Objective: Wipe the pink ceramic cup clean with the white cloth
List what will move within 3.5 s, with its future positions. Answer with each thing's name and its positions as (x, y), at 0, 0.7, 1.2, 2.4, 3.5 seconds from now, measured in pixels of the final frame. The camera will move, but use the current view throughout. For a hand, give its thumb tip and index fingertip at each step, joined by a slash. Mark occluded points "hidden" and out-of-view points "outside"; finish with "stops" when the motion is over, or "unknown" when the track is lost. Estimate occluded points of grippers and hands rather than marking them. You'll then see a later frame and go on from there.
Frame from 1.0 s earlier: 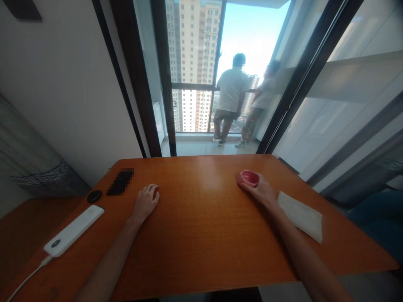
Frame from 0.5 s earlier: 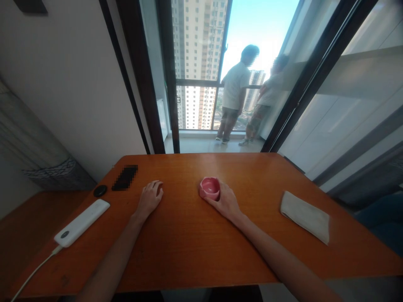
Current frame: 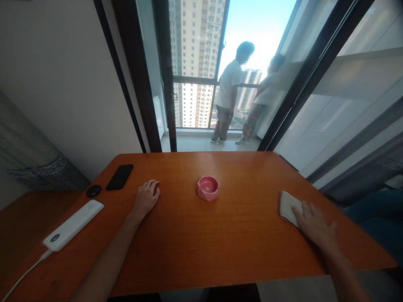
white cloth: (298, 211) (204, 225) (208, 228) (196, 276) (207, 189)
right hand: (296, 204)/(304, 201) (200, 221)/(207, 200) (233, 181)/(231, 175) (198, 294)/(185, 274) (204, 197)/(202, 193)

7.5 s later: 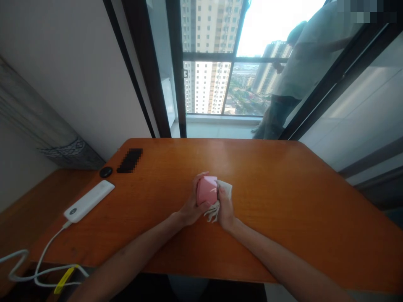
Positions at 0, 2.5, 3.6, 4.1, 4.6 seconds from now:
pink ceramic cup: (207, 190) (208, 198) stops
white cloth: (220, 200) (218, 209) hidden (221, 210) (221, 210)
left hand: (209, 206)/(204, 174) (212, 223)/(208, 182) (214, 226)/(210, 187) (215, 232)/(211, 191) (214, 233)/(210, 191)

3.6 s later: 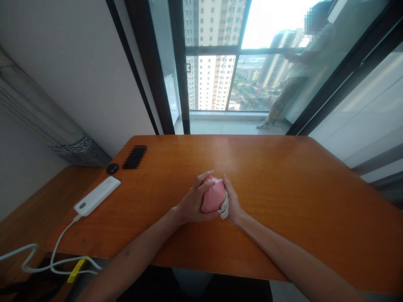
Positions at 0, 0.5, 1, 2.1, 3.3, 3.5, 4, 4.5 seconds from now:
left hand: (219, 221)/(214, 183) (219, 228)/(216, 187) (218, 229)/(215, 187) (217, 214)/(216, 177) (212, 218)/(217, 191) stops

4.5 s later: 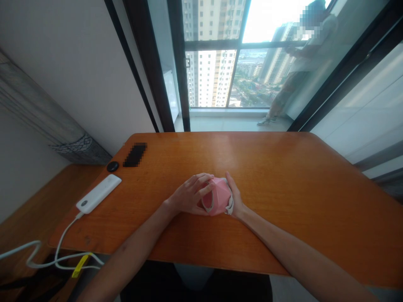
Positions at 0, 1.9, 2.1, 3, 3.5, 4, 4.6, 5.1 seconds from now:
pink ceramic cup: (216, 195) (217, 194) (217, 194) (214, 188) (209, 189) (212, 194) stops
white cloth: (230, 201) (229, 205) (228, 206) (226, 197) (222, 197) (225, 201) (224, 204) (224, 194)
left hand: (212, 216)/(216, 186) (215, 219)/(213, 178) (215, 220)/(212, 176) (216, 222)/(211, 170) (215, 215)/(215, 174) (218, 224)/(213, 181) (218, 217)/(212, 177) (216, 213)/(212, 176)
right hand: (225, 173)/(214, 186) (225, 175)/(214, 183) (226, 176)/(216, 182) (218, 178)/(211, 177) (205, 206)/(211, 199) (225, 175)/(209, 184) (223, 180)/(211, 187) (217, 184)/(209, 188)

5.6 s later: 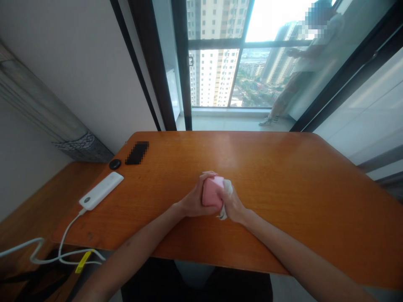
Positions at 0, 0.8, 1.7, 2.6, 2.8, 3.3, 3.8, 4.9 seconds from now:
white cloth: (227, 195) (230, 203) (230, 192) (228, 192) (228, 192) (224, 201) (228, 202) (226, 204)
left hand: (219, 213)/(215, 176) (222, 216)/(217, 178) (205, 173)/(202, 176) (220, 219)/(219, 178) (219, 211)/(213, 169) (219, 209)/(217, 173) (215, 212)/(221, 184) (218, 217)/(216, 172)
right hand: (219, 183)/(212, 188) (220, 176)/(210, 179) (210, 193)/(214, 192) unknown

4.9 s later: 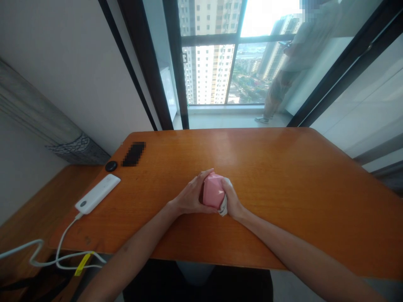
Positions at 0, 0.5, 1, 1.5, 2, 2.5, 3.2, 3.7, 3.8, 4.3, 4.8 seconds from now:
pink ceramic cup: (213, 190) (212, 194) (216, 189) (215, 190) (212, 189) (213, 191) (212, 192) (207, 191) (203, 189) (202, 188) (200, 190)
white cloth: (224, 202) (225, 199) (228, 198) (225, 200) (222, 200) (223, 202) (223, 200) (221, 194) (216, 196) (225, 182) (210, 186)
left hand: (216, 216)/(213, 171) (218, 223)/(214, 177) (215, 216)/(216, 175) (216, 215)/(216, 179) (216, 208)/(212, 171) (216, 214)/(217, 176) (214, 214)/(220, 180) (210, 200)/(212, 172) (203, 185)/(211, 170) (201, 181)/(212, 176) (211, 194)/(211, 184)
right hand: (222, 177)/(210, 180) (218, 183)/(210, 185) (222, 170)/(212, 180) (223, 172)/(211, 179) (217, 175)/(209, 181) (219, 175)/(211, 180) (217, 176)/(208, 179) (206, 200)/(211, 203) (203, 204)/(209, 205) (226, 178)/(221, 177) (207, 196)/(203, 175)

